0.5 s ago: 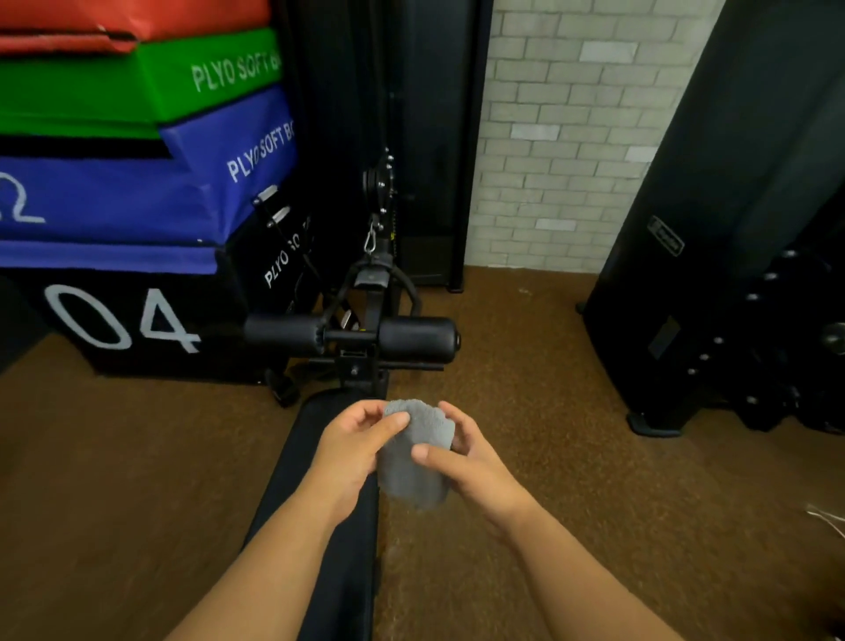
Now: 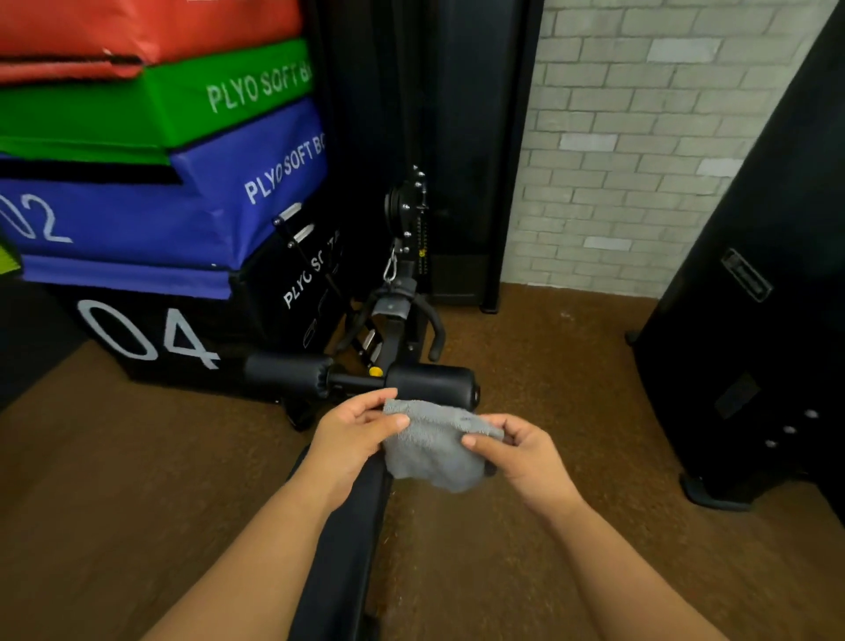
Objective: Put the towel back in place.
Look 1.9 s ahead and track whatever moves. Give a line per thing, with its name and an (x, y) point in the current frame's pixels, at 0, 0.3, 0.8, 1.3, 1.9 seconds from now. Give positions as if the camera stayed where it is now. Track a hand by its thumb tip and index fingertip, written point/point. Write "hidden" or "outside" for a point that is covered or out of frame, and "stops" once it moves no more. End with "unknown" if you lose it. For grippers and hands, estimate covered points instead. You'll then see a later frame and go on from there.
small gray towel: (436, 444) (462, 395) (435, 397) (426, 388) (422, 381)
left hand: (406, 420)/(400, 391) (423, 385)/(427, 366) (405, 382)/(408, 370) (399, 369)/(400, 360) (423, 403)/(421, 355)
right hand: (466, 439)/(464, 429) (494, 382)/(486, 370) (464, 395)/(458, 385) (452, 380)/(457, 368) (426, 392)/(427, 361)

